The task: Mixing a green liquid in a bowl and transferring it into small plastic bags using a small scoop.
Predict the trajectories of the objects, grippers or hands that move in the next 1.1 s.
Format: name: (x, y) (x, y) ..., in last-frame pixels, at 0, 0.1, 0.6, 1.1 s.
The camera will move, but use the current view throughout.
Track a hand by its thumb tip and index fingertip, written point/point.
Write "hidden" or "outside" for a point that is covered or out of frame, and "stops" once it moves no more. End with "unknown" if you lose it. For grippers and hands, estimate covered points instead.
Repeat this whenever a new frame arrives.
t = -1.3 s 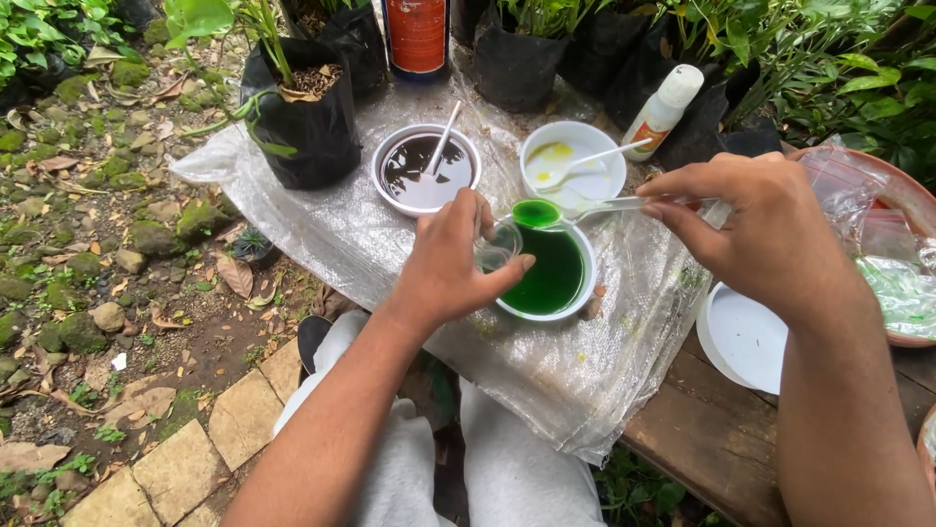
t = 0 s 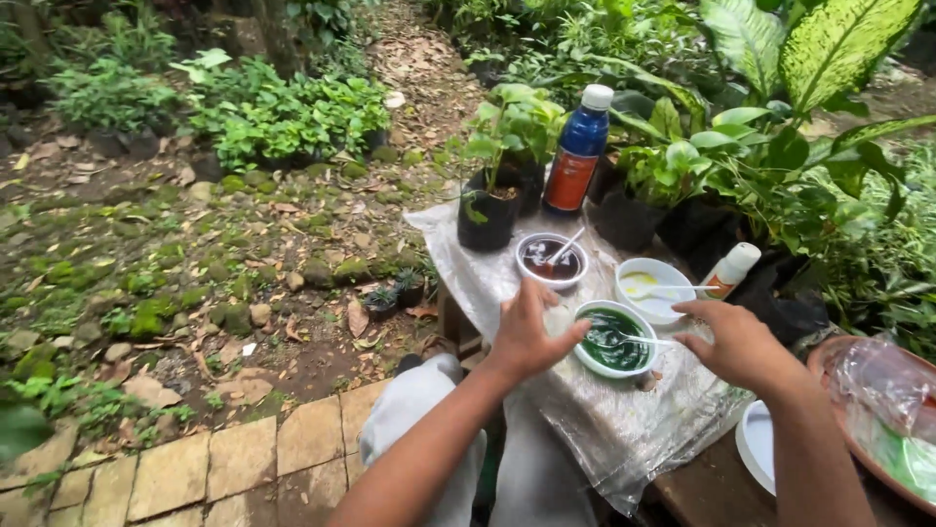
small clear plastic cup: (557, 319) (557, 340) (547, 382) (563, 385)
left hand: (587, 324)/(550, 301) (586, 346)/(548, 317) (589, 404)/(542, 359) (609, 411)/(556, 365)
right hand: (678, 338)/(676, 309) (698, 346)/(689, 341) (779, 379)/(781, 378) (826, 402)/(816, 382)

